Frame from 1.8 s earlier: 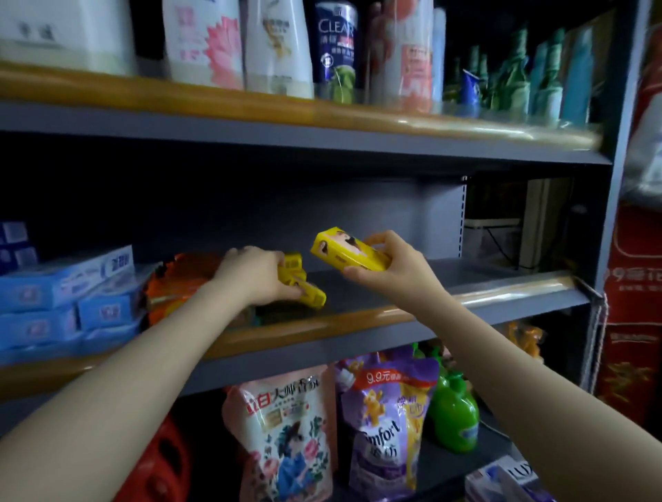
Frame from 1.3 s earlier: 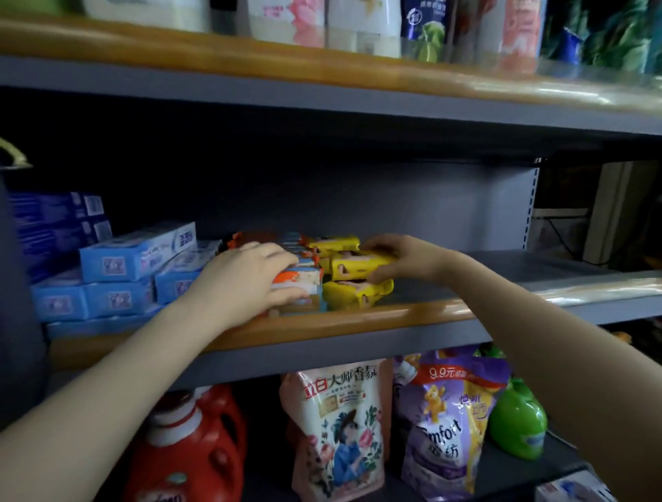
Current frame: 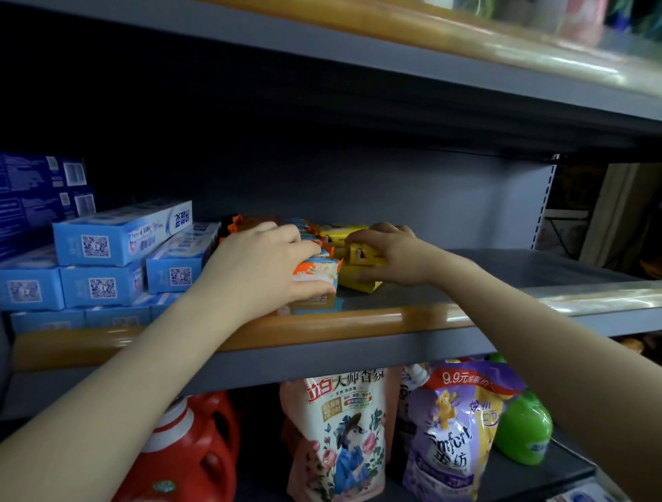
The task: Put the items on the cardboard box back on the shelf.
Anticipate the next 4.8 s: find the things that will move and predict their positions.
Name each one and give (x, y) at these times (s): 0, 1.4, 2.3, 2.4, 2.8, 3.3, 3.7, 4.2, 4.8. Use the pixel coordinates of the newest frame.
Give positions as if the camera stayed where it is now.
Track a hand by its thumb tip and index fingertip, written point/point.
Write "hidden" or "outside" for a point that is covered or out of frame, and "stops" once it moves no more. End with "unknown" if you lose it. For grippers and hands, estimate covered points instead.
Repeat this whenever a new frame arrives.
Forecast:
yellow soap box: (363, 254) (351, 245) (347, 241) stops
pink wrapped soap bar: hidden hidden outside outside outside (584, 452) (495, 271) (403, 258) (360, 277)
pink wrapped soap bar: hidden hidden hidden hidden outside (517, 493) (434, 281) (378, 282) hidden
left hand: (341, 271)/(335, 224) (341, 273)/(318, 239) outside outside outside outside/(482, 448) (396, 293)/(405, 242) (357, 286)/(352, 245) (331, 281)/(325, 257)
right hand: (355, 272)/(344, 233) (377, 235)/(368, 232) outside outside outside (586, 489)/(588, 431) (498, 291)/(498, 251) (413, 267)/(403, 239) (357, 290)/(351, 242)

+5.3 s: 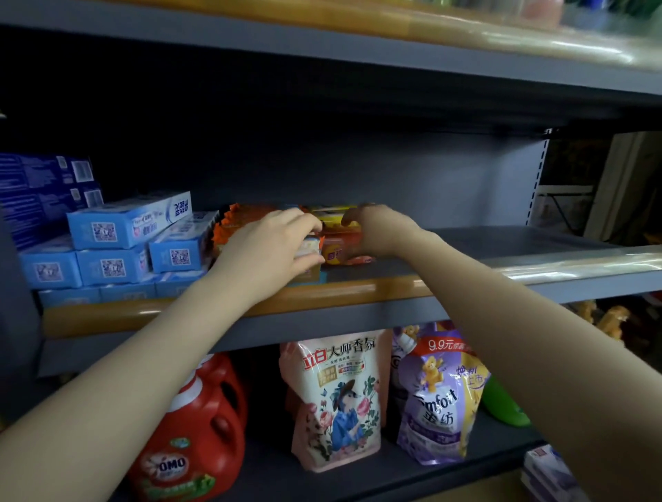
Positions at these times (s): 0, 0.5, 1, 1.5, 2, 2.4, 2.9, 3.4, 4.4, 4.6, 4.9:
pink wrapped soap bar: hidden (358, 265) (358, 265) (358, 265) (358, 265) (358, 265) (358, 265) (355, 260) (328, 249) hidden hidden
pink wrapped soap bar: outside outside outside outside outside outside (491, 211) (422, 206) (370, 238) (356, 235) (364, 241)
pink wrapped soap bar: outside outside outside outside outside outside (465, 249) (411, 234) (368, 262) (354, 264) (356, 265)
left hand: (324, 249)/(319, 221) (427, 392)/(422, 384) outside outside outside (439, 478)/(455, 458) (371, 228)/(377, 219) (367, 266)/(357, 248) (340, 221)/(352, 216) (351, 211)/(359, 208) (357, 225)/(366, 219)
right hand: (335, 255)/(342, 219) (501, 445)/(487, 431) outside outside outside outside (452, 263)/(470, 205) (403, 242)/(414, 197) (365, 266)/(350, 223) (353, 267)/(359, 226) (359, 261)/(359, 246)

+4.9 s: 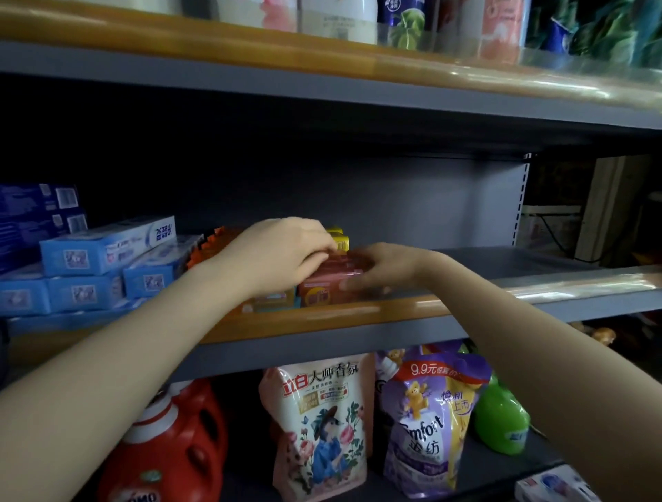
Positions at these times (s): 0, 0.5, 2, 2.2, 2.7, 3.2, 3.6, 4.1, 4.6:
pink wrapped soap bar: (336, 266) (322, 285) hidden hidden hidden hidden hidden hidden hidden
white and purple LUX soap box: outside outside (631, 446) (628, 408) (588, 293) (496, 242) (432, 245) (396, 260) (401, 254)
white and purple LUX soap box: outside outside outside outside (505, 302) (432, 272) (415, 282) (410, 281) (403, 272)
left hand: (331, 251)/(341, 244) (390, 383)/(397, 364) outside/(582, 494) outside/(604, 480) (523, 325)/(478, 277) (444, 266)/(403, 242) (411, 279)/(402, 266) (402, 277)/(399, 267) (395, 264)/(389, 265)
right hand: (336, 284)/(338, 270) (455, 313)/(455, 317) (648, 480)/(607, 401) (637, 434)/(604, 369) (584, 306)/(578, 270) (492, 245)/(493, 222) (427, 248)/(428, 224) (395, 251)/(386, 257) (527, 289)/(510, 288)

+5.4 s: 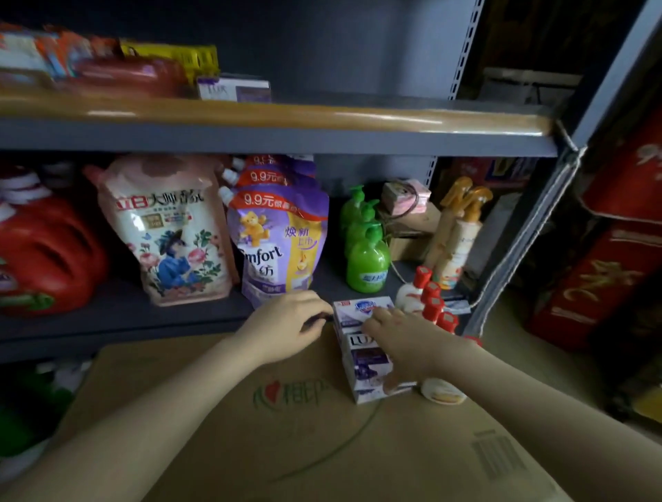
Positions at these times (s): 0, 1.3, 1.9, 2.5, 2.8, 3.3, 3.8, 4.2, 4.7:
white and purple LUX soap box: (374, 357) (338, 282) (323, 151) (283, 29) (262, 31) (250, 63) (247, 63) (235, 58) (238, 52)
white and purple LUX soap box: (381, 390) (328, 385) (203, 171) (208, 48) (210, 60) (190, 63) (198, 59) (181, 17) (181, 17)
left hand: (326, 317)/(333, 313) (322, 415)/(323, 339) (212, 203)/(212, 161) (225, 56)/(216, 65) (238, 87)/(233, 89) (217, 98)/(236, 87) (224, 93)/(245, 82) (172, 53)/(202, 51) (212, 5)/(236, 32)
right hand: (378, 383)/(360, 323) (323, 280)/(328, 248) (317, 145)/(309, 137) (274, 15)/(267, 13) (248, 26)/(242, 13) (237, 63)/(225, 62) (235, 59)/(226, 67) (215, 56)/(211, 66) (246, 65)/(244, 71)

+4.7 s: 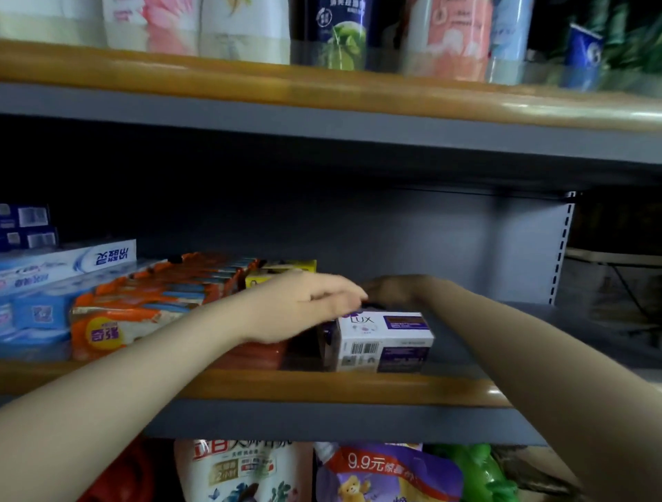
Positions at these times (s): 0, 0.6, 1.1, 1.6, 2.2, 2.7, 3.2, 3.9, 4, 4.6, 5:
white and purple LUX soap box: hidden hidden (364, 291) (361, 282) (342, 283) stops
white and purple LUX soap box: (384, 328) (372, 331) (360, 349) (360, 349) (358, 347) (352, 352) stops
left hand: (371, 297)/(375, 297) (360, 343)/(374, 311) (354, 340)/(355, 338) (366, 319)/(363, 308) (347, 353)/(356, 316) (288, 296)/(308, 289) (269, 353)/(288, 304) (234, 343)/(250, 308) (241, 348)/(255, 316) (258, 314)/(268, 307) (250, 310)/(259, 298)
right hand: (356, 292)/(348, 290) (386, 282)/(366, 291) (385, 318)/(373, 300) (374, 294)/(369, 299) (360, 303)/(354, 307) (346, 285)/(345, 298) (314, 294)/(300, 292) (263, 345)/(253, 326) (268, 357)/(260, 324) (263, 328)/(263, 310) (269, 315)/(274, 314)

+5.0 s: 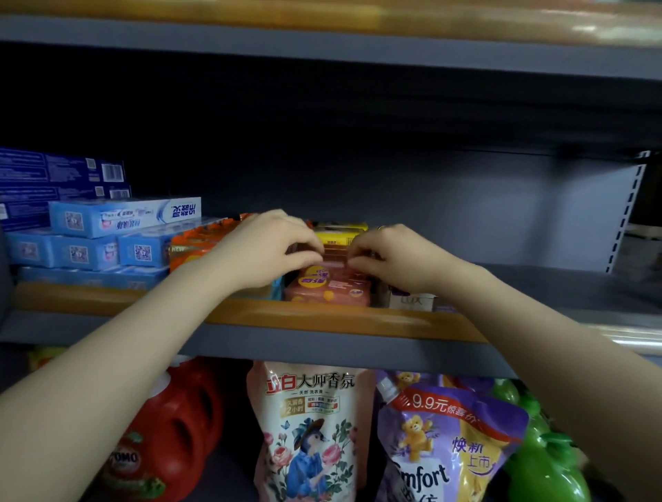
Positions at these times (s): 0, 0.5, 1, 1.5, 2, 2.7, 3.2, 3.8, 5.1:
white and lilac Safeguard soap box: hidden hidden outside outside outside (661, 334) (567, 278) (535, 300) (490, 291)
pair of white and lilac Safeguard soap boxes: hidden hidden hidden outside outside outside outside (485, 262) (495, 278)
left hand: (325, 255)/(330, 247) (319, 268)/(325, 251) (446, 373)/(446, 365) outside outside/(483, 477) (659, 376)/(550, 274) (568, 297)/(541, 275) (536, 308)/(501, 285) outside
right hand: (342, 261)/(343, 263) (339, 288)/(355, 260) (478, 329)/(475, 323) outside outside outside outside (475, 274)/(465, 242) outside

